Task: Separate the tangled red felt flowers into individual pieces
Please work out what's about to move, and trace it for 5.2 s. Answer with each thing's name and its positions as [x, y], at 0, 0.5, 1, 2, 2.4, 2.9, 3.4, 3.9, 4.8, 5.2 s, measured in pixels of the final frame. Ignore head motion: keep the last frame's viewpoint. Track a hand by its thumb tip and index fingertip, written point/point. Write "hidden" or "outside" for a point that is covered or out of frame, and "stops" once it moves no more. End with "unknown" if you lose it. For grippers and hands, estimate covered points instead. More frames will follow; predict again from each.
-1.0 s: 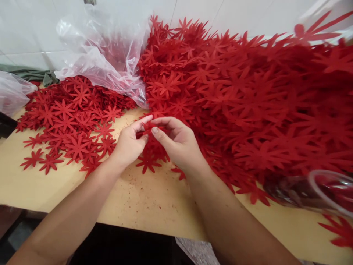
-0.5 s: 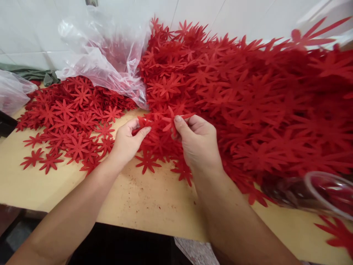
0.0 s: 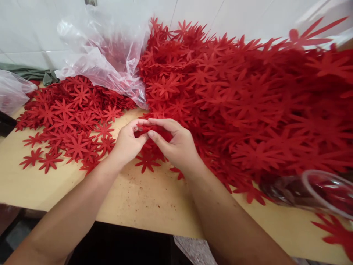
large handful of red felt flowers: hidden hidden hidden [156, 144] [156, 144] [150, 134] [147, 137] [167, 95] [172, 44] hidden
left hand: [149, 134]/[150, 126] [145, 127]/[145, 126] [152, 132]/[151, 125] [142, 125]/[143, 121] [138, 143]/[138, 140] [137, 129]/[136, 126] [140, 140]/[140, 137] [148, 136]/[147, 127] [146, 135]/[150, 130] [147, 133]/[150, 126]
right hand: [151, 132]/[147, 123] [167, 119]/[171, 122] [156, 128]/[154, 125] [175, 117]/[180, 122] [186, 120]/[196, 101] [144, 151]/[138, 151] [143, 151]/[145, 128] [172, 79]/[164, 75] [159, 45]/[172, 36] [162, 174]/[181, 140]

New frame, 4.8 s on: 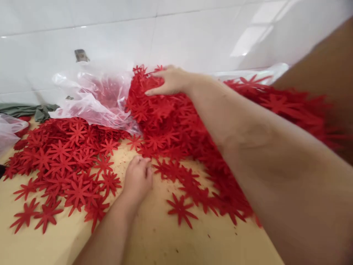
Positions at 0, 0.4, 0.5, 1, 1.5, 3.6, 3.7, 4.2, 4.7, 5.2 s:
bunch of loose red felt flowers: [182, 188] [182, 185] [182, 187] [149, 154] [149, 161] [160, 81] [164, 84] hidden hidden hidden
handful of red felt flowers: hidden hidden hidden hidden hidden [194, 175] [194, 175] [204, 179] [178, 168] [162, 156]
left hand: [148, 168]/[151, 161] [148, 165]/[150, 156] [148, 165]/[149, 155] [142, 164]/[143, 150] [141, 165]/[141, 152] [138, 163]/[138, 150] [139, 163]/[134, 146] [149, 160]/[137, 140] [167, 163]/[169, 157] [150, 156]/[149, 141]
right hand: [145, 88]/[153, 79] [173, 213]/[183, 170] [175, 204]/[187, 169] [145, 165]/[146, 143] [149, 172]/[148, 159] [157, 83]/[172, 74] [168, 109]/[179, 89] [204, 192]/[229, 168] [171, 181]/[187, 155] [168, 167]/[165, 152]

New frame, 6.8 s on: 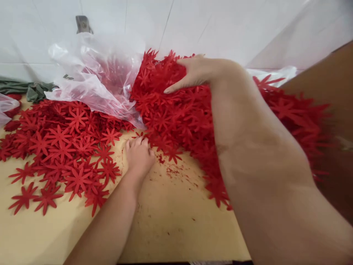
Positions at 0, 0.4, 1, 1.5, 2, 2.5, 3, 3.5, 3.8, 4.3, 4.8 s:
small bunch of red felt flowers: [167, 149] [164, 150] [163, 85] [162, 73] hidden hidden hidden hidden hidden hidden hidden
few red felt flowers: hidden hidden [130, 138] [130, 138] [128, 132] [183, 152] [153, 145] [167, 47] [147, 71] hidden hidden
left hand: [150, 149]/[149, 140] [153, 152]/[156, 141] [147, 150]/[150, 137] [153, 151]/[156, 144] [153, 155]/[155, 146] [156, 144]/[158, 143] [148, 145]/[153, 138] [149, 148]/[154, 142] [150, 150]/[157, 145] [149, 137]/[154, 128] [208, 190]/[177, 158]

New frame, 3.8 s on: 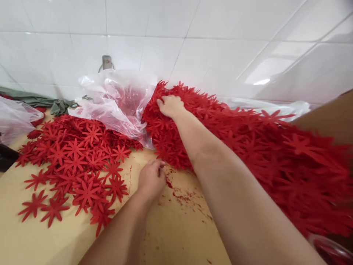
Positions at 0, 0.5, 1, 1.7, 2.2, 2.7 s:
stuck-together clump of red felt flowers: hidden hidden hidden hidden [125, 217] [115, 187]
left hand: [161, 171]/[167, 166] [161, 158]/[166, 150] [225, 225]/[190, 184] [172, 236]/[157, 197] [90, 194]/[113, 171] [90, 160]/[104, 148]
right hand: [159, 101]/[163, 101] [225, 135]/[195, 126] [249, 221]/[194, 178] outside/[176, 260] [147, 246]/[138, 228] [114, 192]/[113, 183]

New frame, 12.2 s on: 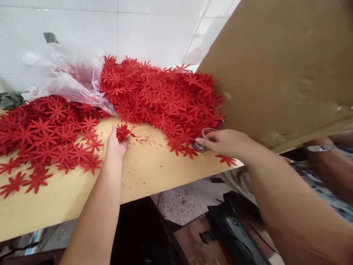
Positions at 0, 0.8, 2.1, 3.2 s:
stuck-together clump of red felt flowers: [123, 132] [127, 133] [132, 134] [135, 127]
left hand: [114, 125]/[120, 129] [121, 130]/[124, 127] [128, 130]/[127, 128] [133, 130]/[134, 127]
right hand: [193, 140]/[206, 143] [124, 135]/[122, 130] [202, 129]/[216, 128] [132, 129]/[133, 125]

